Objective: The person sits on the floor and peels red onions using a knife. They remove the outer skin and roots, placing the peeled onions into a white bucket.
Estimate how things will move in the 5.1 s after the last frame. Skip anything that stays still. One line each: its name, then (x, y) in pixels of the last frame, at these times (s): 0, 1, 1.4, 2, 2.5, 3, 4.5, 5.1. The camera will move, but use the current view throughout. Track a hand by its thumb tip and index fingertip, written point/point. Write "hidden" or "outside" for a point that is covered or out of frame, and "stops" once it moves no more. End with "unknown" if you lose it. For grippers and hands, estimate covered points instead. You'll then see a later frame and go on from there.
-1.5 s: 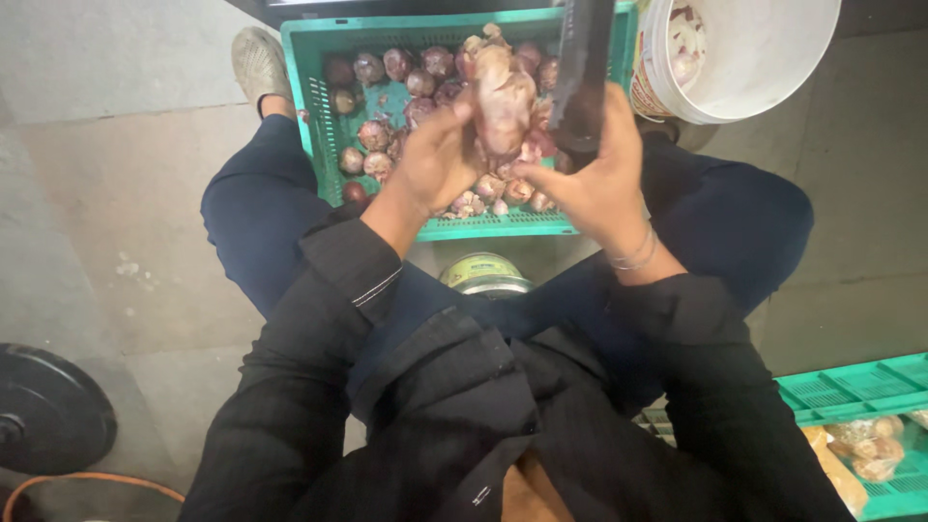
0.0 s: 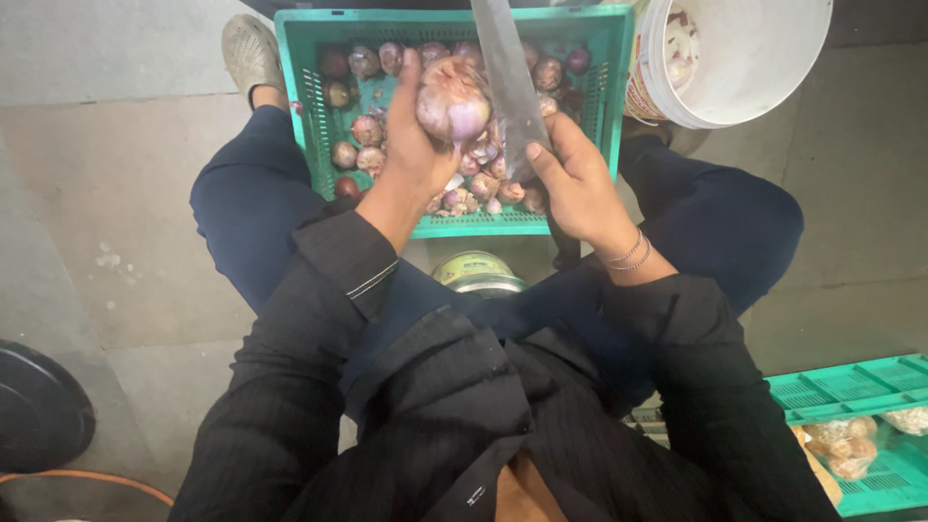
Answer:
large red onion: (452, 101) (478, 131) (499, 158) (486, 133) (487, 121) (473, 117) (466, 106) (485, 103)
long kitchen knife with black handle: (515, 99) (532, 81) (564, 94) (599, 83) (540, 96) (527, 104) (500, 103) (514, 142)
left hand: (410, 55)/(471, 60) (451, 84)/(485, 92) (488, 106)/(515, 119) (467, 88)/(498, 95) (458, 71)/(501, 76) (446, 68)/(493, 72) (426, 55)/(462, 56) (458, 101)/(470, 62)
right hand: (532, 148)/(522, 131) (531, 136)/(558, 114) (524, 153)/(555, 99) (546, 131)/(575, 88) (545, 140)/(539, 132) (538, 150)/(519, 144) (505, 153)/(490, 153) (523, 135)/(505, 153)

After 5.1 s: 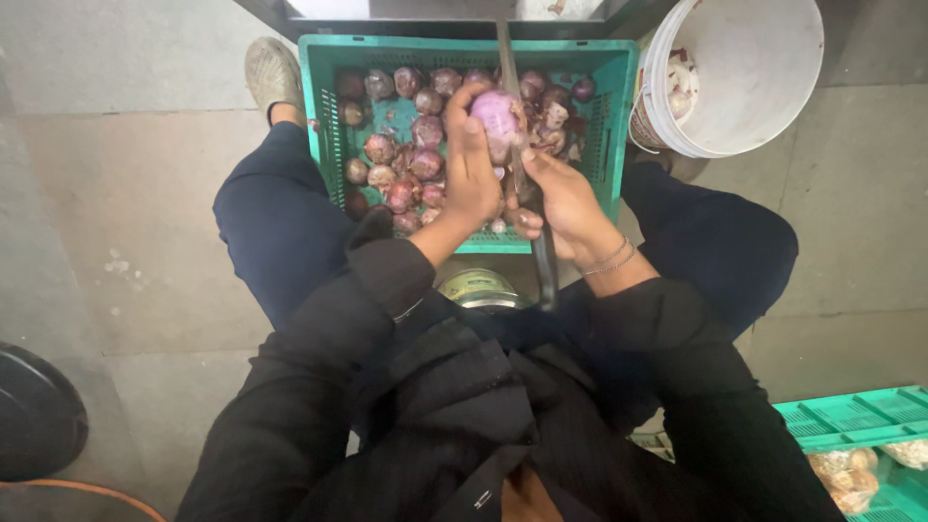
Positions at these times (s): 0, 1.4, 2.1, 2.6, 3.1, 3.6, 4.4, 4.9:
large red onion: (496, 122) (439, 118) (464, 125) (456, 124) (481, 175) (473, 161) (481, 147) (464, 149)
long kitchen knife with black handle: (522, 160) (485, 125) (513, 124) (504, 113) (513, 109) (518, 94) (496, 114) (469, 101)
left hand: (471, 119)/(482, 83) (416, 78)/(454, 78) (415, 61)/(489, 84) (413, 63)/(484, 87) (480, 132)/(497, 146) (465, 134)/(470, 118) (507, 130)/(507, 123) (477, 112)/(479, 103)
right hand: (530, 153)/(513, 169) (521, 217)/(536, 165) (527, 181)/(510, 180) (523, 176)/(510, 181) (511, 190)/(518, 180) (516, 172)/(528, 172) (632, 215)/(633, 171) outside

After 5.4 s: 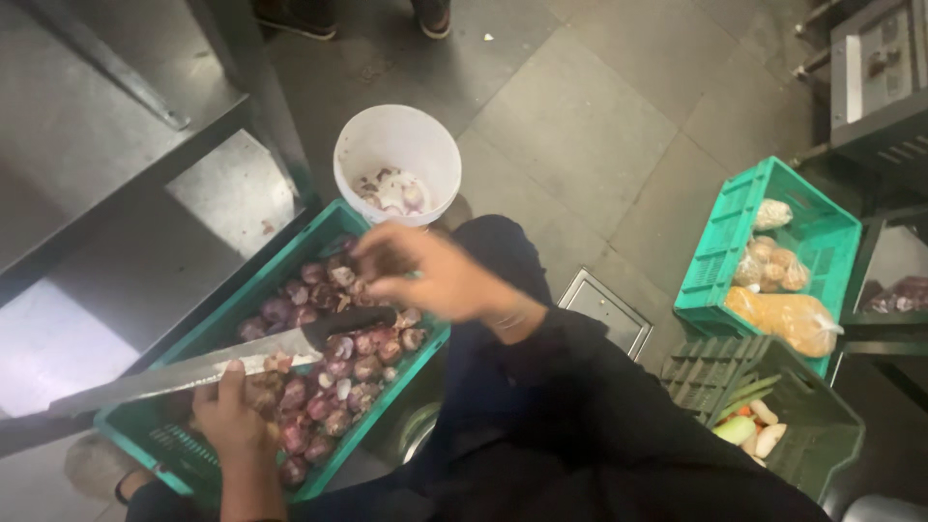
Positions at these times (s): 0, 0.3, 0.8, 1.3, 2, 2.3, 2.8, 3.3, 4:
large red onion: (258, 394) (240, 418) (235, 411) (237, 415) (254, 394) (253, 387) (211, 384) (222, 388) (232, 362)
long kitchen knife with black handle: (229, 362) (185, 390) (191, 375) (195, 384) (206, 348) (207, 344) (235, 315) (253, 340) (249, 338)
left hand: (233, 366)/(228, 352) (207, 394)/(214, 367) (187, 389)/(202, 368) (182, 384)/(219, 356) (193, 389)/(230, 356) (195, 392)/(230, 353) (123, 398)/(190, 349) (142, 398)/(209, 354) (169, 364)/(214, 327)
right hand: (385, 289)/(373, 252) (301, 380)/(285, 344) (291, 385)/(292, 369) (306, 390)/(287, 361) (280, 395)/(291, 356) (275, 391)/(286, 352) (288, 347)/(283, 329) (288, 358)/(297, 360) (308, 358)/(301, 355)

